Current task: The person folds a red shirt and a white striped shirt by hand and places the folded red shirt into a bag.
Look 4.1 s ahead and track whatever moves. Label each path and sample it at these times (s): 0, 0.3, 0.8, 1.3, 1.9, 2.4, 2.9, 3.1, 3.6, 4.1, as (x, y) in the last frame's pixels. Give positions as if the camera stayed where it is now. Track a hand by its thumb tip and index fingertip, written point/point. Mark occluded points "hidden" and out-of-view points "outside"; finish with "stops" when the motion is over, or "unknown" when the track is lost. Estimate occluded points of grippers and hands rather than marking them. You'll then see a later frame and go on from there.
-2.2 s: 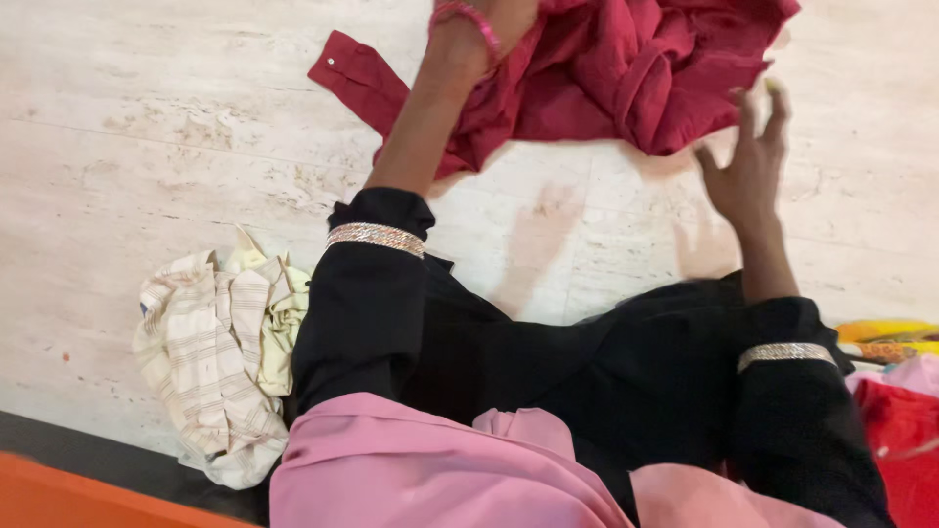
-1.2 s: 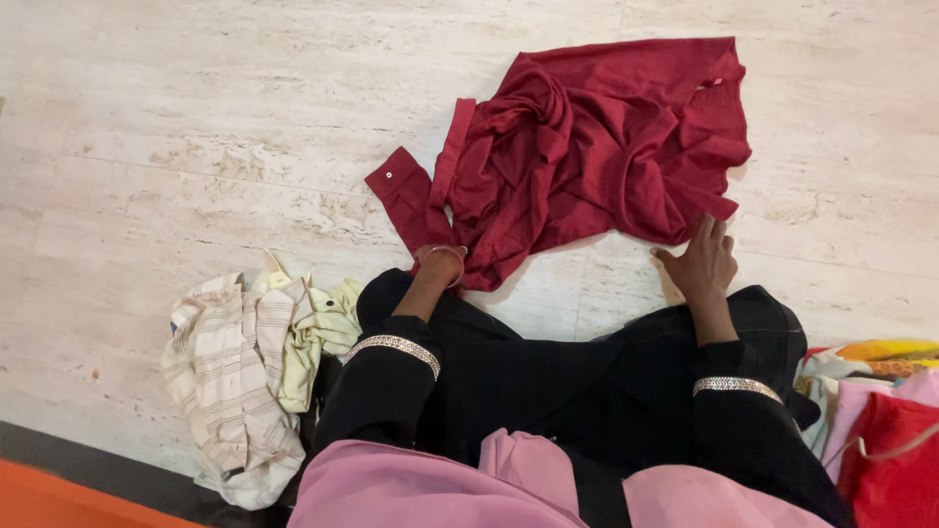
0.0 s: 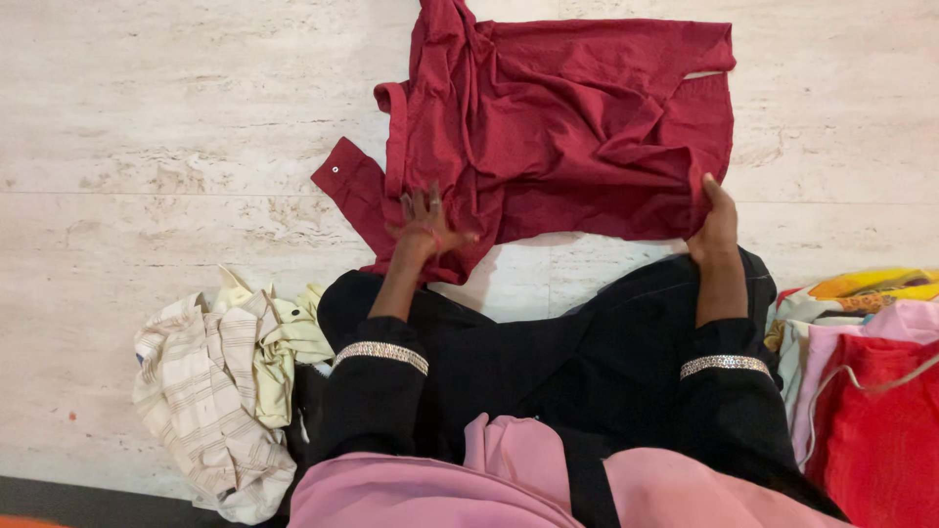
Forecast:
dark red long-sleeved shirt: (565, 132) (561, 129) (566, 139) (553, 150) (545, 147) (529, 106) (560, 108) (561, 92) (556, 120) (546, 113)
left hand: (476, 241)/(432, 181) (444, 255)/(442, 214) (365, 167)/(386, 159) (394, 200)/(403, 199) (452, 203)/(428, 184) (369, 93)/(345, 57) (380, 220)/(379, 199) (407, 238)/(415, 222) (462, 294)/(442, 259) (389, 179)/(372, 165)
right hand: (706, 173)/(687, 171) (737, 168)/(731, 145) (832, 104)/(817, 94) (691, 231)/(700, 178) (592, 197)/(613, 154) (661, 121)/(694, 89) (725, 192)/(734, 175) (738, 191)/(747, 174) (675, 217)/(717, 183) (688, 205)/(751, 184)

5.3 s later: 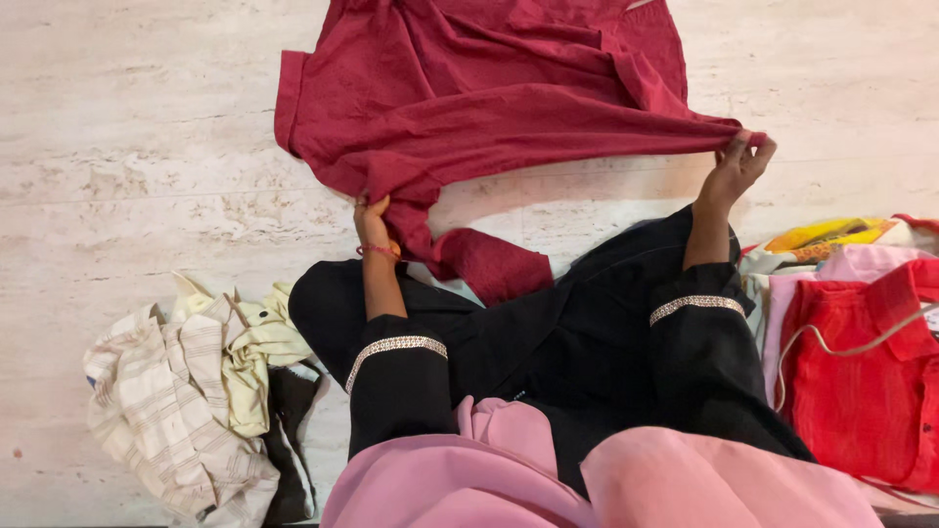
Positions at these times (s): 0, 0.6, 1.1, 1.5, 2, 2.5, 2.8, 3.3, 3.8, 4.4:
dark red long-sleeved shirt: (506, 88) (539, 124) (527, 138) (523, 130) (495, 136) (519, 111) (510, 156) outside (524, 26) (503, 82)
left hand: (390, 195)/(377, 178) (397, 175)/(381, 151) (411, 227)/(389, 200) (422, 243)/(417, 202) (351, 182)/(341, 160) (334, 191)/(340, 153) (328, 198)/(341, 197) (346, 55)/(326, 37) (344, 165)/(327, 114) (363, 230)/(343, 221)
right hand: (748, 128)/(749, 133) (726, 104)/(753, 97) (687, 197)/(721, 175) (692, 178)/(724, 146) (703, 183)/(700, 143) (780, 97)/(791, 82) (788, 146)/(781, 140) (722, 19)/(718, 10) (767, 62)/(778, 28) (695, 160)/(711, 135)

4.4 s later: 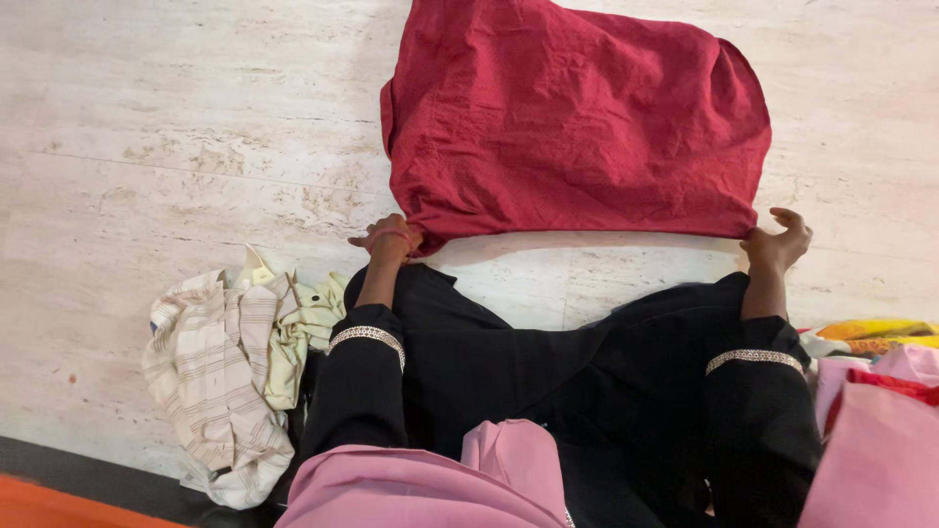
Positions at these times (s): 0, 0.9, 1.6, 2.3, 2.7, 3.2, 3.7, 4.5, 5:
dark red long-sleeved shirt: (575, 125) (583, 132) (577, 148) (557, 132) (560, 140) (560, 140) (560, 140) (560, 140) (569, 137)
left hand: (416, 239)/(399, 228) (446, 267)/(453, 227) (453, 252)/(448, 240) (454, 150)/(433, 117) (507, 163)/(502, 125) (450, 107)/(436, 80) (446, 91)/(422, 47) (472, 204)/(447, 171) (457, 263)/(459, 235)
right hand: (754, 227)/(775, 206) (756, 228)/(762, 218) (742, 263)/(772, 224) (723, 162)/(759, 155) (555, 162)/(570, 128) (714, 134)/(725, 95) (700, 112)/(730, 91) (695, 197)/(737, 179) (696, 254)/(713, 233)

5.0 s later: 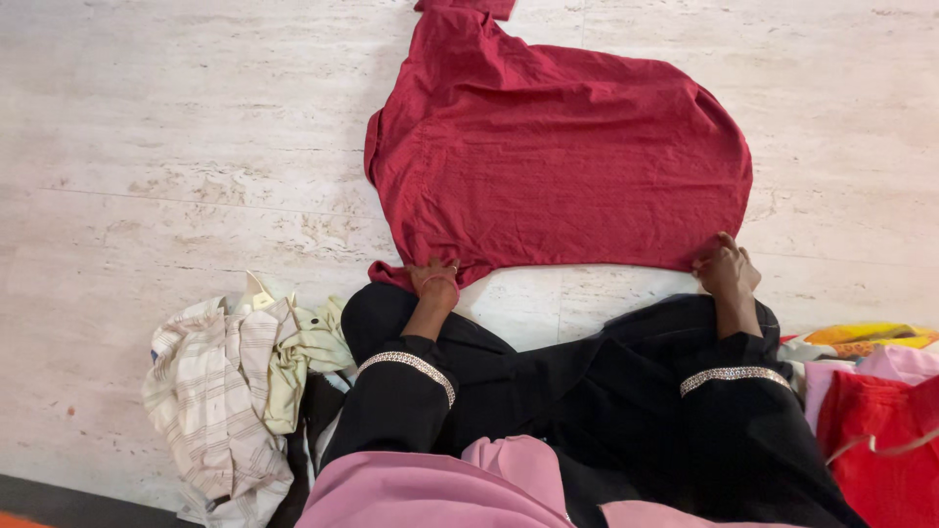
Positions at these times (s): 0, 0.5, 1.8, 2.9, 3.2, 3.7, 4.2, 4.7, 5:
dark red long-sleeved shirt: (558, 161) (562, 169) (546, 151) (551, 180) (544, 180) (531, 166) (520, 168) stops
left hand: (451, 288)/(452, 259) (441, 283)/(439, 279) (453, 203)/(433, 157) (479, 245)/(494, 234) (428, 222)/(439, 202) (407, 235)/(403, 226) (384, 262)/(393, 239) (383, 206)/(379, 211) (368, 216)/(371, 219)
right hand: (688, 272)/(703, 251) (713, 275)/(710, 261) (699, 179)/(708, 159) (655, 244)/(663, 215) (554, 258)/(560, 220) (522, 183)/(513, 169) (578, 113)/(567, 97) (625, 68)/(624, 61) (605, 72)/(608, 63)

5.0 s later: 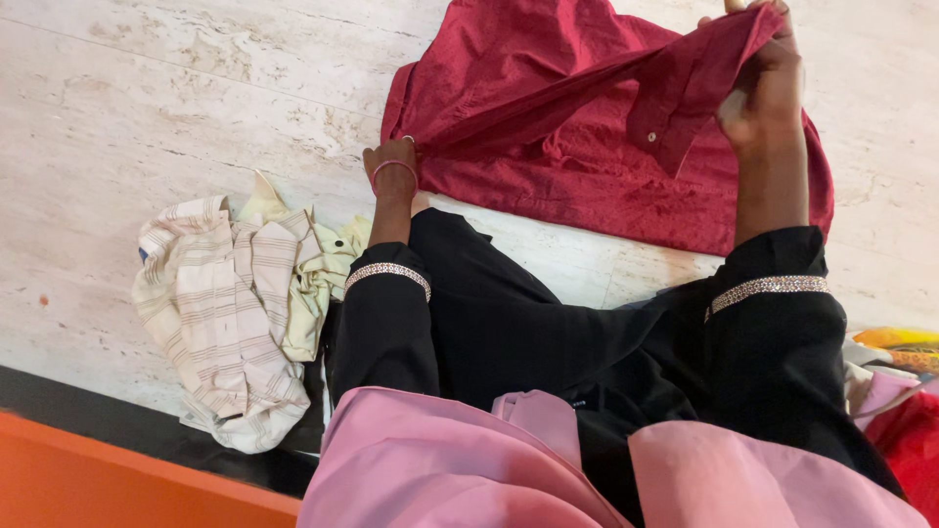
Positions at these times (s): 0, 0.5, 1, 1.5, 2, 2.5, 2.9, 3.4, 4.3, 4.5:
dark red long-sleeved shirt: (587, 117) (586, 127) (607, 142) (615, 152) (601, 149) (598, 146) (594, 144) (590, 145) (576, 139) (575, 128)
left hand: (406, 153)/(408, 156) (398, 154)/(400, 153) (409, 166)/(411, 163) (411, 178)/(408, 170) (405, 180)/(401, 175) (429, 189)/(442, 160) (412, 175)/(413, 167) (401, 204)/(419, 193) (674, 158)/(727, 122) (674, 160)/(690, 157)
right hand: (747, 26)/(758, 16) (722, 160)/(733, 119) (735, 188)/(733, 179) (830, 229)/(825, 185) (775, 221)/(780, 205) (774, 220)/(790, 202) (768, 235)/(792, 214) (771, 211)/(808, 193) (702, 263)/(690, 261) (713, 238)/(703, 230)

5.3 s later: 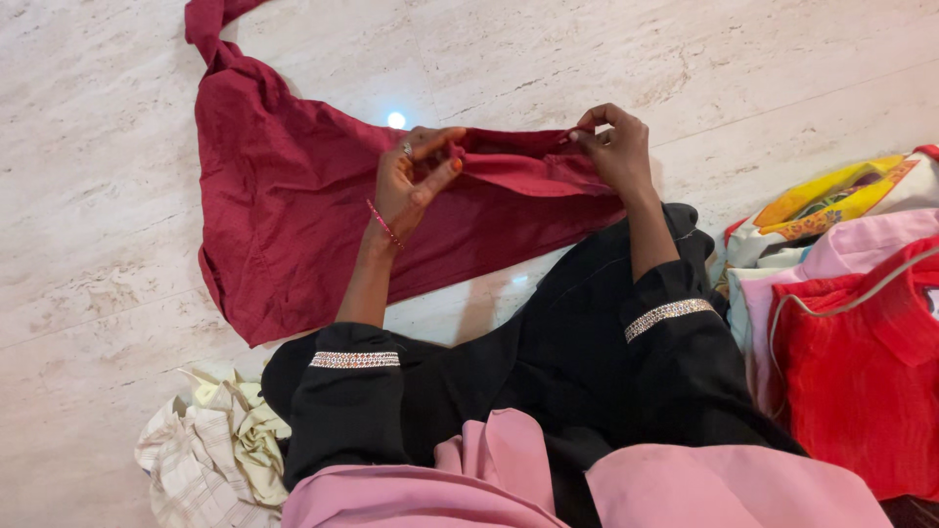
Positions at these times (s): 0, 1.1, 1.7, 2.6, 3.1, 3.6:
dark red long-sleeved shirt: (367, 213) (372, 204) (363, 195) (369, 197) (361, 181) (374, 161)
left hand: (457, 162)/(462, 137) (449, 63)/(445, 70) (451, 18)/(441, 36) (455, 32)/(443, 52) unknown
right hand: (575, 133)/(584, 122) (596, 141)/(589, 101) (561, 131)/(552, 116) (510, 170)/(539, 114) (542, 111)/(558, 103) (570, 98)/(610, 48)

